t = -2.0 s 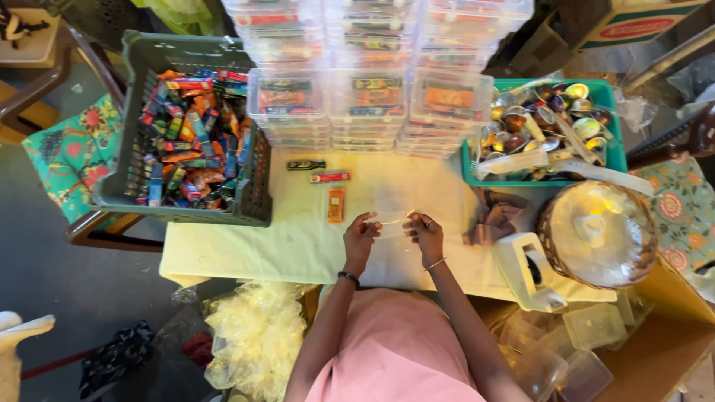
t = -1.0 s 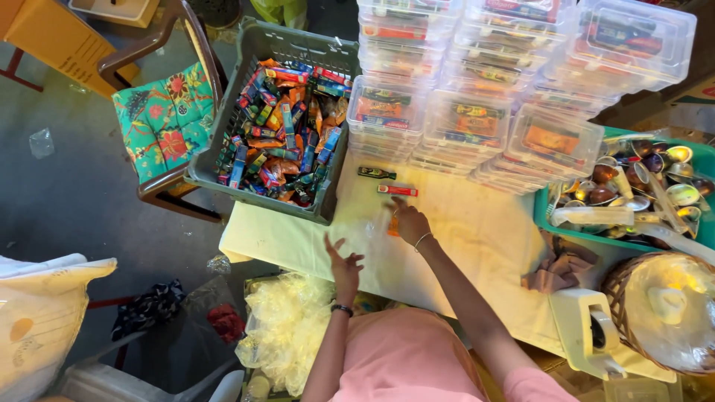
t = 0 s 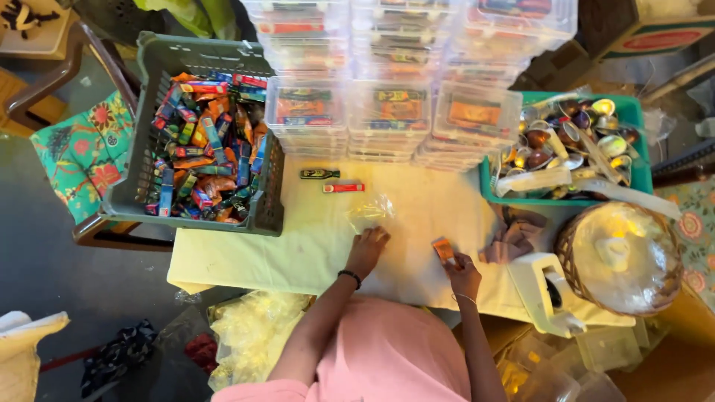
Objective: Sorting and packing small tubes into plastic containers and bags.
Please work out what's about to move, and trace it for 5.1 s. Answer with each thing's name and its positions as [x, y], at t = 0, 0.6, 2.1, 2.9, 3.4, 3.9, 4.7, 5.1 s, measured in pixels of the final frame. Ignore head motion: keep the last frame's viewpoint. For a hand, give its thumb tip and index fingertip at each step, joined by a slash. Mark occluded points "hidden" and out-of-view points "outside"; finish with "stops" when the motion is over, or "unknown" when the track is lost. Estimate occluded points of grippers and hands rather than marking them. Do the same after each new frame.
small clear plastic bag: [370, 214] [376, 215] [381, 222] [379, 208] [389, 218] hidden hidden hidden
orange sachet: [444, 251] [444, 251] [387, 232] [374, 220] [381, 230] [388, 240] [396, 246] [396, 245]
left hand: [383, 251]/[384, 231] [382, 242]/[382, 238] [395, 246]/[394, 229] [396, 244]/[396, 223] [400, 249]/[404, 227] [383, 231]/[382, 230] [326, 183]/[309, 161] [315, 207]/[322, 187]
right hand: [442, 260]/[454, 254] [446, 257]/[453, 253] [399, 246]/[398, 235] [399, 234]/[397, 227] [404, 245]/[404, 240] [403, 248]/[400, 242] [411, 251]/[408, 246] [408, 254]/[408, 244]

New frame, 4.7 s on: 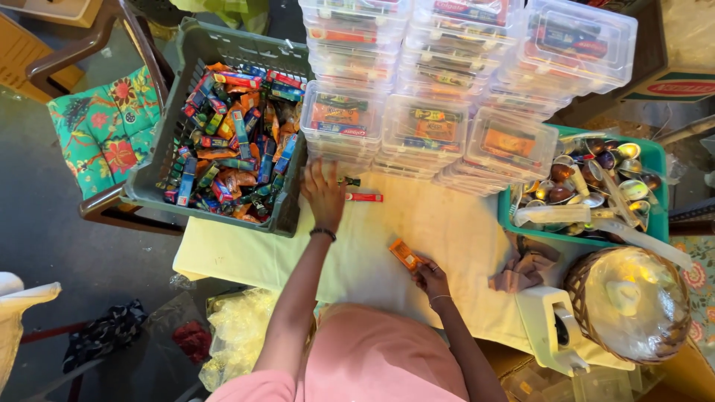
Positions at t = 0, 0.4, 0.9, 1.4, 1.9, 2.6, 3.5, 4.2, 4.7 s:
small clear plastic bag: hidden hidden [381, 222] [384, 220] [381, 227] [392, 221] [389, 230] [363, 232] [365, 233]
orange sachet: [404, 256] [405, 256] [406, 256] [425, 263] [399, 257] [384, 217] [375, 222] [347, 236] [347, 237]
red and blue mini toothpaste box: [364, 197] [364, 197] [364, 197] [364, 197] [364, 197] [364, 197] [364, 197] [369, 197] [387, 230]
left hand: [345, 184]/[332, 159] [330, 206]/[339, 187] [395, 247]/[395, 234] [390, 241]/[393, 233] [398, 243]/[400, 239] [398, 245]/[397, 233] [385, 231]/[389, 224] [362, 234]/[366, 236] [361, 235]/[363, 237]
right hand: [419, 263]/[415, 258] [415, 266]/[416, 256] [414, 268]/[415, 265] [430, 270]/[430, 269] [401, 260]/[402, 260] [388, 258]/[393, 241] [389, 279]/[384, 257] [383, 209]/[376, 206] [397, 243]/[396, 223]

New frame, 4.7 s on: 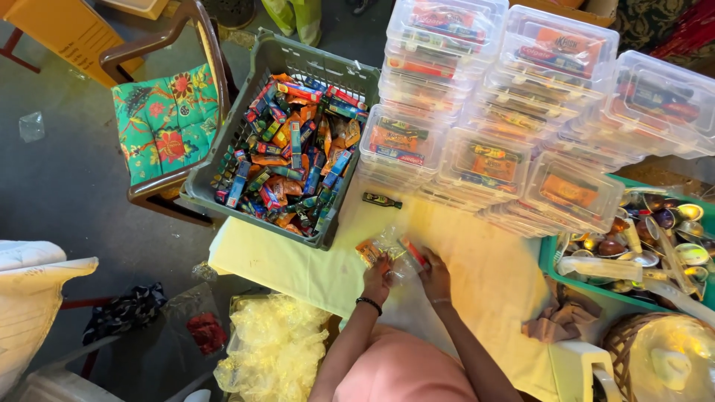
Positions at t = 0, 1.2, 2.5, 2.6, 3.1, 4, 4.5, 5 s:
small clear plastic bag: [388, 251] [392, 247] [409, 245] [408, 244] [402, 236] [407, 242] [402, 238] [390, 245]
orange sachet: [370, 252] [388, 247] [396, 240] [394, 240] [392, 237] [392, 243] [394, 243] [383, 251]
red and blue mini toothpaste box: [414, 254] [439, 284] [462, 272] [461, 273] [451, 286] [432, 277] [431, 255] [396, 247]
left hand: [384, 252]/[385, 255] [394, 263]/[375, 247] [403, 273]/[418, 258] [403, 271]/[411, 261] [409, 264]/[409, 263] [425, 266]/[426, 259] stops
right hand: [420, 267]/[422, 247] [440, 296]/[447, 286] [471, 287]/[466, 278] [469, 289]/[466, 278] [463, 304]/[458, 294] [436, 288]/[440, 282] [435, 275]/[439, 272] [420, 269]/[425, 265]

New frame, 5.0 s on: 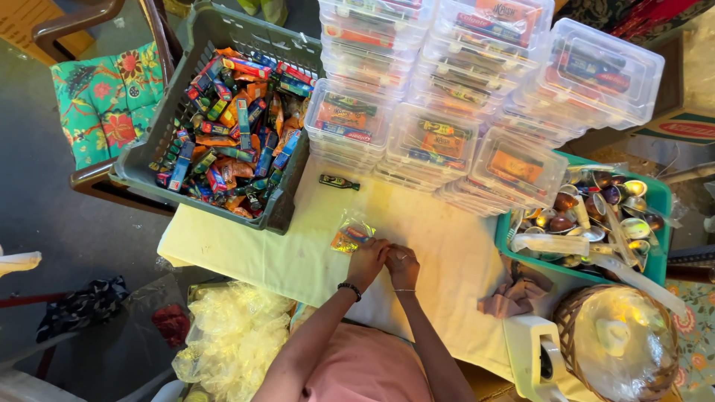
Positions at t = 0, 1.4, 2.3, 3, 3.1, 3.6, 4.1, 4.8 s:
small clear plastic bag: [354, 233] [369, 229] [357, 231] [365, 224] stops
orange sachet: [346, 240] [369, 238] stops
red and blue mini toothpaste box: [359, 234] [378, 227] hidden [373, 228] stops
small dark green bottle: [338, 182] [338, 182] [335, 180] [420, 243] [418, 248] [408, 224] [389, 223] [383, 219]
left hand: [386, 248]/[387, 243] [368, 228]/[373, 217] [366, 234]/[365, 224] [361, 235]/[370, 214] stops
right hand: [385, 256]/[389, 252] [399, 240]/[402, 236] [348, 193]/[341, 177] [428, 252]/[435, 243] [429, 255]/[435, 245] [421, 231]/[423, 225] [410, 232]/[418, 223] [404, 235]/[411, 223]

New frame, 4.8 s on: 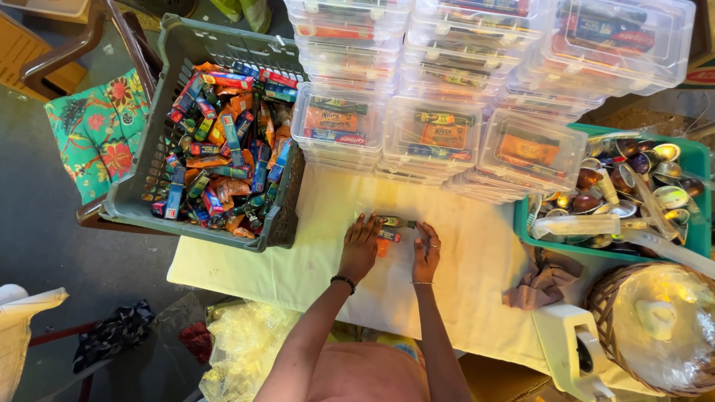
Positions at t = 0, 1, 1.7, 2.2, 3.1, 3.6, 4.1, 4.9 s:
small clear plastic bag: [379, 232] [358, 224] [377, 214] [364, 215] [367, 225] [374, 234] [361, 228] [361, 228]
orange sachet: [380, 247] [365, 239] [383, 231] [369, 231] [369, 238] [371, 244] [365, 240] [365, 240]
red and blue mini toothpaste box: [387, 234] [369, 227] [388, 220] [375, 218] [373, 225] [380, 232] [361, 225] [361, 225]
small dark green bottle: [394, 222] [366, 216] [387, 207] [372, 207] [371, 214] [377, 222] [353, 219] [353, 219]
clear plastic lidded container: hidden hidden hidden hidden [452, 251] [454, 262] [434, 241] [456, 255]
left hand: [374, 243]/[380, 220] [358, 236]/[363, 215] [376, 226]/[384, 207] [365, 228]/[371, 205] [356, 220]/[346, 202] [359, 200]/[353, 206] [343, 238]/[337, 225] [410, 284]/[425, 269]
right hand: [418, 238]/[425, 224] [431, 272]/[434, 254] outside unknown

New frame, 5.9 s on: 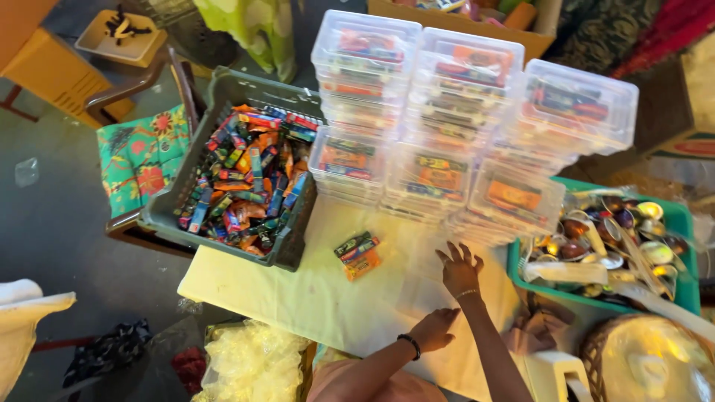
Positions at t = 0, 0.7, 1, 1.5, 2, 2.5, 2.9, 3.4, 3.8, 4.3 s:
small clear plastic bag: [359, 255] [364, 253] [368, 255] [358, 259] [353, 262] [370, 278] [410, 285] [422, 291] stops
orange sachet: [362, 266] [362, 264] [368, 265] [366, 267] [364, 270] [377, 268] [416, 274] [427, 280] [422, 278] [422, 276]
red and blue mini toothpaste box: [360, 251] [362, 249] [366, 250] [356, 260] [352, 264] [367, 277] [408, 284] [419, 291] stops
small dark green bottle: [352, 243] [356, 239] [360, 241] [343, 260] [339, 266] [360, 287] [406, 295] [419, 303] [422, 301] [417, 299]
left hand: [453, 337]/[458, 308] [346, 235]/[344, 224] [349, 235]/[349, 227] [331, 256]/[332, 254] [328, 266]/[327, 264] [353, 298]/[357, 299] [404, 306]/[401, 312] [422, 313]/[421, 316] [422, 316]/[420, 315] [397, 284]/[406, 270]
right hand: [448, 269]/[436, 253] [379, 284]/[378, 275] [377, 279]/[374, 278] [373, 274]/[372, 274] [371, 272]/[372, 273] [389, 263]/[391, 264] [427, 264]/[429, 269] [441, 278]/[442, 280] [440, 281]/[438, 277] [430, 299]/[438, 288]

